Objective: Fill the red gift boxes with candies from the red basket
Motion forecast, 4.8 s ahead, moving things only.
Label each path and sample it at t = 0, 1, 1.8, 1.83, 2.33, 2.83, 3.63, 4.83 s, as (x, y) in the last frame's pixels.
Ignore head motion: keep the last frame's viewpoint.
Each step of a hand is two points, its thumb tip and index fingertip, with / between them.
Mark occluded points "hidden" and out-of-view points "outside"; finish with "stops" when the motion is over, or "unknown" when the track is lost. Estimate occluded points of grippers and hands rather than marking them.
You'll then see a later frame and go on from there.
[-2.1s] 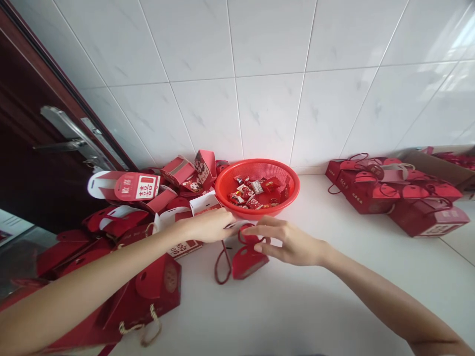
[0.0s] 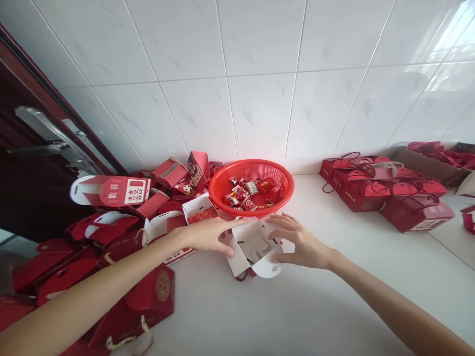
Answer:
left hand: (233, 254)/(250, 218) (249, 209)/(252, 210) (262, 190)/(253, 194) (263, 190)/(254, 195) (256, 204)/(257, 204) (261, 205)/(265, 203) (255, 206)/(257, 205) (242, 211)/(248, 207)
right hand: (272, 261)/(268, 243) (264, 169)/(266, 175) (264, 179)/(263, 180) stops

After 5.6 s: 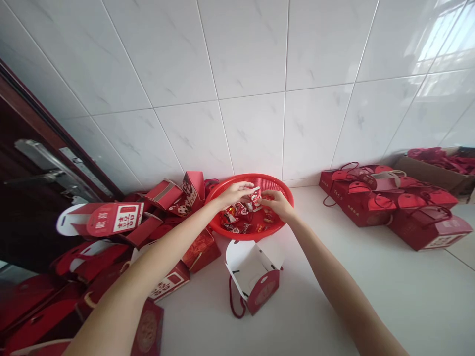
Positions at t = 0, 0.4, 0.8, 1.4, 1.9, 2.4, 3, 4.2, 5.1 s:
handful of wrapped candies: (258, 197) (257, 202) (256, 199) (263, 195) (263, 195) (265, 192) (263, 194) (273, 192) (268, 194)
left hand: (255, 192)/(256, 188) (246, 218)/(248, 221) (255, 203)/(251, 204) (250, 224)/(252, 217) (249, 221)/(250, 224) (263, 229)/(268, 222) (258, 194)/(251, 196) (256, 206)/(263, 205) (246, 193)/(251, 193)
right hand: (255, 200)/(257, 198) (258, 199)/(260, 198) (256, 193)/(259, 197) (258, 190)/(264, 195) (260, 191)/(265, 195) (262, 193)/(265, 191) (261, 192)/(263, 194) (269, 187)/(271, 187) (260, 192)/(266, 189)

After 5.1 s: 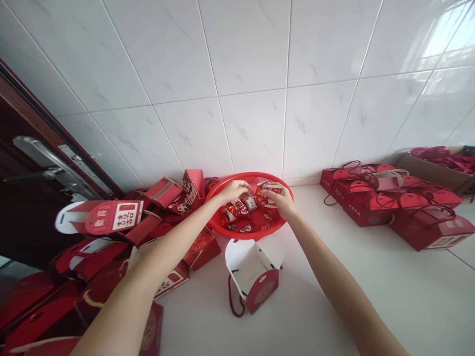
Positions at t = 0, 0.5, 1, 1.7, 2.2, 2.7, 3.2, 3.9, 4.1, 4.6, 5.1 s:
left hand: (246, 191)/(252, 192) (233, 210)/(239, 212) (237, 222)/(243, 211) (233, 230)/(235, 225) (229, 211)/(240, 210) (241, 212)/(247, 198) (247, 215)/(244, 210) (237, 203)/(236, 200) (230, 202)/(234, 199) (241, 232)/(238, 224) (236, 224)/(245, 214)

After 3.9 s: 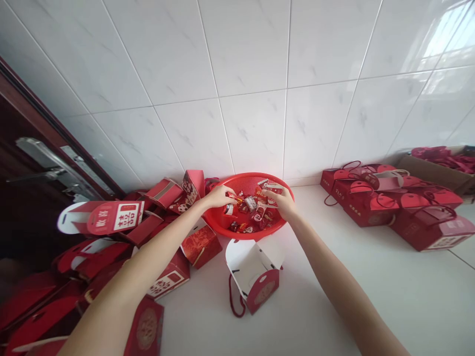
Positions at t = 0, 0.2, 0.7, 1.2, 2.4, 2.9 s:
handful of wrapped candies: (268, 193) (268, 192) (270, 191) (273, 189) (272, 190) (278, 188)
left hand: (237, 203)/(237, 200) (231, 202)/(234, 200) (241, 233)/(239, 224) (237, 224)/(245, 214) (243, 206)/(249, 207) (241, 211)/(245, 211)
right hand: (261, 190)/(264, 187) (261, 190)/(264, 187) (262, 188)/(265, 187) (265, 186)/(268, 184) (267, 183)/(269, 184) (272, 180)/(275, 181)

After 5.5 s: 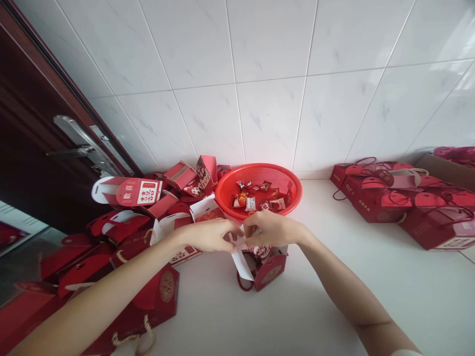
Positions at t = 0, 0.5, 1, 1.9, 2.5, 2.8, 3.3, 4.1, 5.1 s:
small red gift box with red cord handles: (263, 264) (263, 264) (266, 265) (272, 266) (272, 267) (272, 267) (282, 263) (341, 241) (460, 224)
left hand: (237, 251)/(243, 249) (236, 256)/(246, 244) (250, 262)/(251, 254) (268, 264)/(269, 257) (270, 267)/(274, 237) (269, 265)/(272, 237) (277, 225)/(282, 218) (275, 230)/(277, 226) (230, 236)/(235, 236)
right hand: (241, 246)/(251, 242) (264, 246)/(255, 237) (291, 283)/(279, 285) (284, 242)/(280, 235) (288, 244)/(287, 235) (295, 238)/(292, 230) (290, 235)/(282, 225) (360, 206)/(359, 199) outside

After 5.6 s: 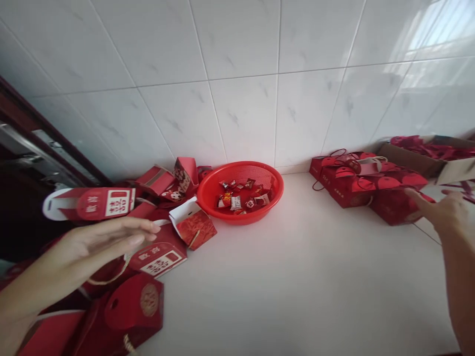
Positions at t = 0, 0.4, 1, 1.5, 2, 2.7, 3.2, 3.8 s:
red gift box with white double-happiness panel: (157, 254) (157, 254) (176, 282) (234, 284) (247, 250) (253, 249) stops
dark red gift box with cream rope handles: (108, 273) (108, 273) hidden hidden (188, 278) (180, 274) (147, 249) (147, 249)
red gift box with gold emblem and knotted cream rope: (126, 315) (126, 315) (126, 315) (126, 315) (126, 315) outside (118, 319) (110, 314)
left hand: (144, 239)/(150, 230) (124, 245)/(129, 238) (172, 261)/(170, 269) (215, 269)/(230, 257) (170, 306)/(183, 259) outside/(175, 302) (135, 263)/(137, 250) (252, 240)/(258, 245)

